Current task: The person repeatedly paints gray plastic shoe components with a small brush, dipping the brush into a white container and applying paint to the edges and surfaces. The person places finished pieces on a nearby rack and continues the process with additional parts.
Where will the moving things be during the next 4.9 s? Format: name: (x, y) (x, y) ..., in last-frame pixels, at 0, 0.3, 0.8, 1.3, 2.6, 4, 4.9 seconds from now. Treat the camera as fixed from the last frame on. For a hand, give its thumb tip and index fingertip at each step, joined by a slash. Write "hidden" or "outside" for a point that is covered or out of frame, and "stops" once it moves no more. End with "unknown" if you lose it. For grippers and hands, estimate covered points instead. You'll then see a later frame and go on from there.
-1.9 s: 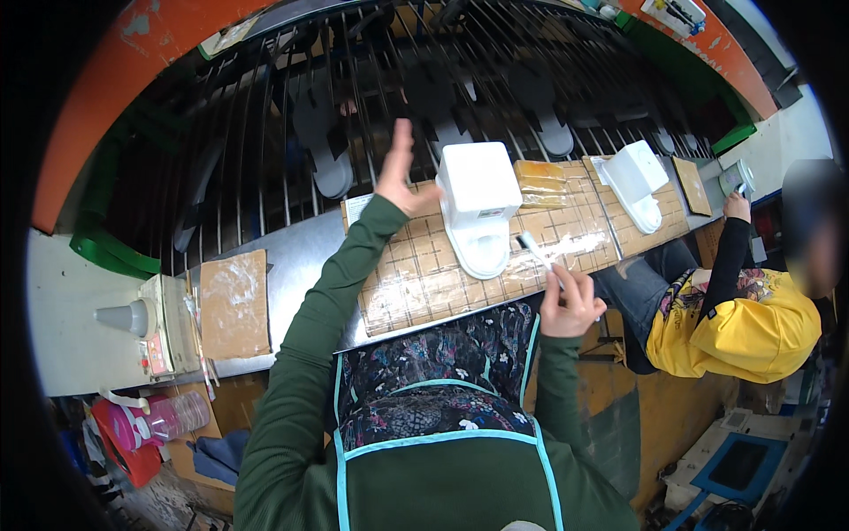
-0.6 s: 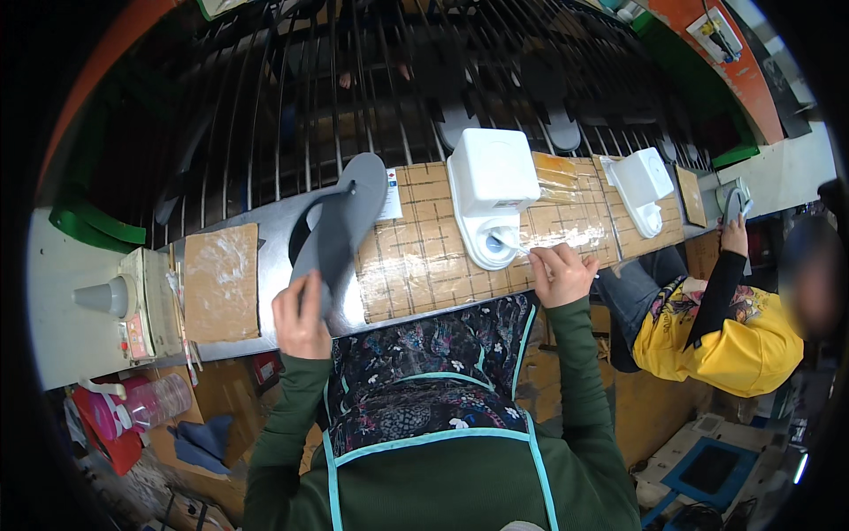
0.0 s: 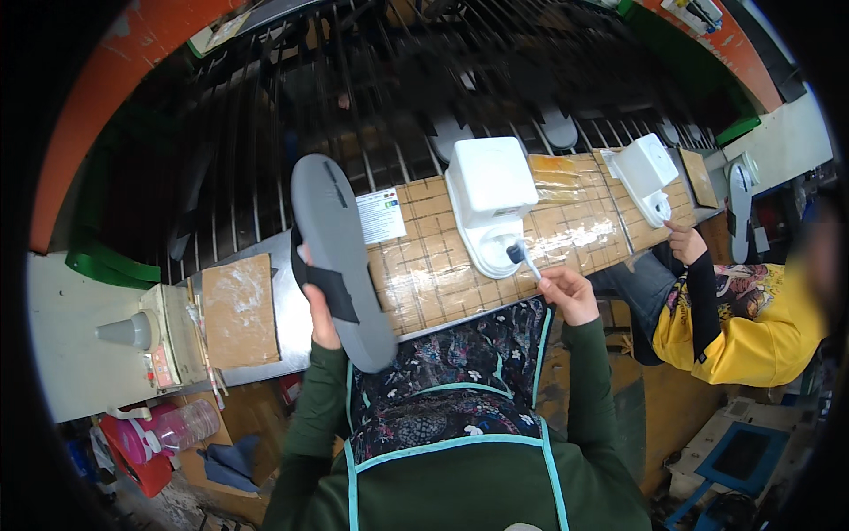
gray flip-flop with black strap: (340, 260) (391, 264) (407, 270) (410, 268) (410, 277) (376, 293) (360, 295)
small white-handled brush: (531, 265) (510, 244) (439, 234) (454, 170) (504, 185) (493, 196) (489, 179)
left hand: (299, 290)/(311, 243) (345, 301)/(364, 244) (394, 337)/(410, 262) (405, 341)/(407, 263) (398, 349)/(429, 292) (385, 323)/(410, 258) (377, 310)/(406, 250)
right hand: (541, 278)/(538, 274) (527, 261)/(538, 247) (454, 256)/(451, 236) (475, 195)/(467, 176) (516, 199)/(516, 177) (507, 208)/(507, 188) (507, 193)/(505, 173)

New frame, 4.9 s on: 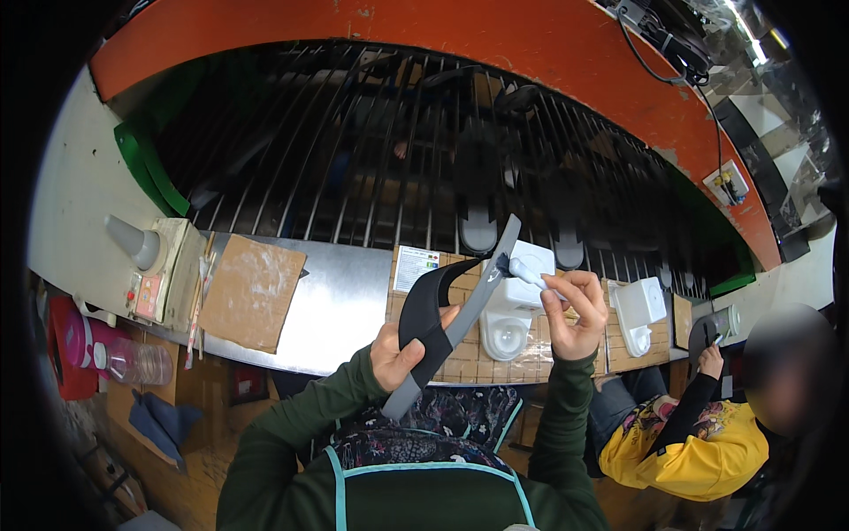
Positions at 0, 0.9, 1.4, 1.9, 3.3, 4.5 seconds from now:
gray flip-flop with black strap: (448, 325) (450, 308) (449, 302) (454, 307) (442, 300) (433, 298)
small white-handled brush: (533, 277) (509, 295) (495, 304) (518, 271) (500, 285) (475, 308)
left hand: (420, 345)/(447, 308) (419, 307)/(444, 282) (414, 293)/(445, 268) (421, 302)/(451, 276) (384, 277)/(432, 253) (408, 308)/(429, 272)
right hand: (541, 293)/(547, 277) (521, 307)/(525, 291) (512, 314)/(514, 299) (532, 288)/(538, 272) (510, 299)/(514, 284) (489, 325)/(496, 308)

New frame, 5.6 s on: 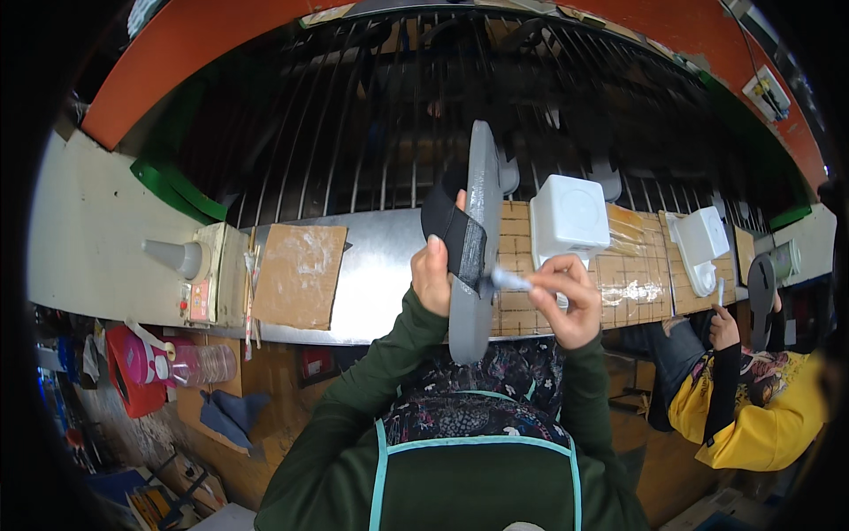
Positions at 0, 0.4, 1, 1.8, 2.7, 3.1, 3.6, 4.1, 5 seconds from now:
gray flip-flop with black strap: (472, 246) (473, 265) (449, 239) (461, 243) (459, 227) (462, 214) (478, 208) (491, 221) (512, 310)
small white-handled brush: (520, 283) (522, 297) (530, 315) (519, 284) (525, 296) (530, 283) (543, 250) (540, 230) (522, 269)
left hand: (441, 242)/(458, 204) (472, 344)/(467, 245) (478, 326)/(435, 208) (479, 336)/(458, 213) (471, 314)/(447, 180) (476, 279)/(440, 159) (486, 221)/(474, 179) (458, 193)/(503, 213) (441, 241)/(521, 289)
right hand: (529, 288)/(528, 271) (530, 303)/(524, 287) (543, 327)/(541, 314) (540, 299)/(539, 282) (546, 306)/(543, 289) (550, 294)/(549, 277) (559, 264)/(559, 241) (564, 240)/(560, 217) (549, 269)/(539, 254)

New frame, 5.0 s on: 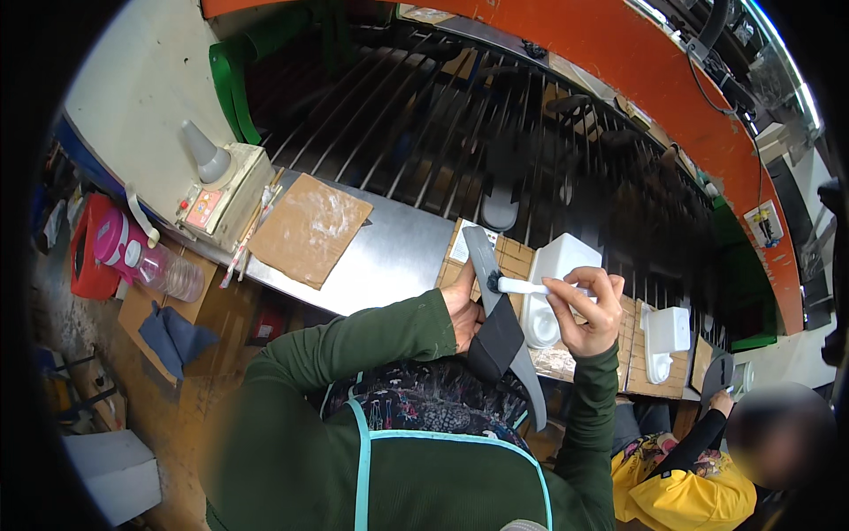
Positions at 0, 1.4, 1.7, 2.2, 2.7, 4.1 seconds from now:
gray flip-flop with black strap: (501, 325) (498, 345) (495, 342) (501, 332) (450, 266) (458, 256)
small white-handled brush: (531, 288) (528, 309) (529, 318) (527, 277) (594, 350) (553, 339)
left hand: (467, 242)/(510, 313) (472, 269)/(505, 322) (472, 266)/(506, 313) (498, 292)/(520, 295) (392, 207)/(431, 211) (438, 257)/(438, 245)
right hand: (551, 296)/(550, 279) (549, 318)/(547, 303) (549, 326)/(548, 310) (539, 286)/(540, 272) (563, 349)/(582, 308) (561, 353)/(563, 355)

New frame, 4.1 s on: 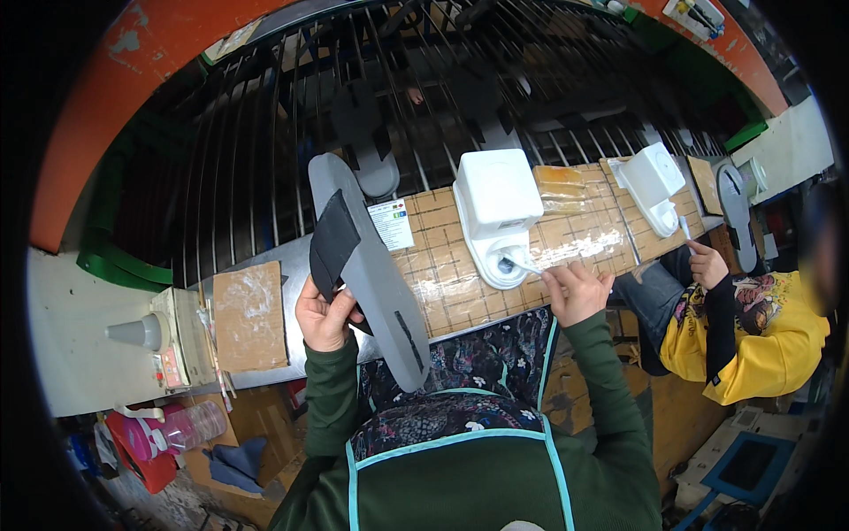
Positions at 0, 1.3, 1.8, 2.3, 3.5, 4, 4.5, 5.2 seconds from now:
gray flip-flop with black strap: (366, 268) (419, 266) (419, 268) (414, 266) (400, 238) (387, 226) (377, 224) (393, 245)
small white-handled brush: (531, 267) (463, 237) (471, 235) (469, 248) (459, 265) (452, 273) (448, 289) (440, 240)
left hand: (347, 285)/(341, 271) (417, 304)/(404, 282) (413, 307)/(397, 280) (406, 303)/(390, 281) (389, 270)/(376, 239) (378, 248)/(364, 221) (364, 235)/(355, 222) (370, 260)/(354, 216)
right hand: (547, 277)/(551, 277) (479, 253)/(483, 239) (492, 246)/(497, 227) (490, 254)/(495, 236) (481, 269)/(484, 250) (473, 276)/(476, 257) (466, 294)/(469, 276) (458, 257)/(457, 245)

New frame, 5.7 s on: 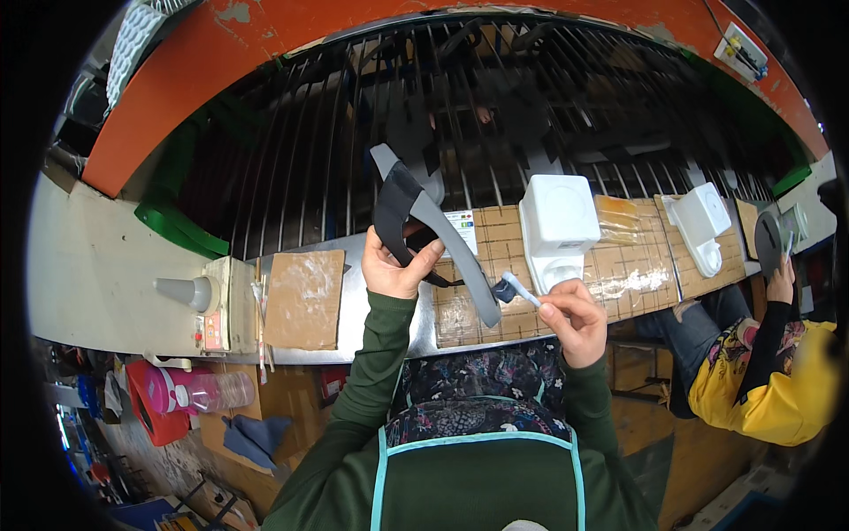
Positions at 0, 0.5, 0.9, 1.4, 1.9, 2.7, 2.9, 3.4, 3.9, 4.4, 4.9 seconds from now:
gray flip-flop with black strap: (432, 228) (431, 232) (437, 227) (432, 219) (433, 212) (458, 204) (460, 200) (444, 205) (417, 217) (423, 221) (401, 230)
small white-handled brush: (525, 293) (521, 286) (522, 269) (527, 280) (526, 270) (511, 219) (505, 212) (479, 212) (452, 269) (448, 268) (463, 256)
left hand: (438, 247)/(407, 220) (445, 259)/(409, 234) (448, 263)/(414, 234) (442, 250)/(406, 225) (433, 225)/(406, 209) (435, 190)/(443, 198) (432, 186)/(456, 197) (425, 193)/(449, 191) (387, 225)/(404, 194) (403, 244)/(408, 209) (378, 253)/(395, 230)
right hand: (538, 311)/(537, 300) (538, 301)/(540, 292) (539, 282)/(543, 265) (542, 292)/(545, 275) (541, 285)/(545, 266) (537, 233)/(538, 212) (533, 221)/(531, 200) (506, 221)/(504, 205) (479, 284)/(480, 265) (468, 281)/(471, 258) (479, 268)/(482, 250)

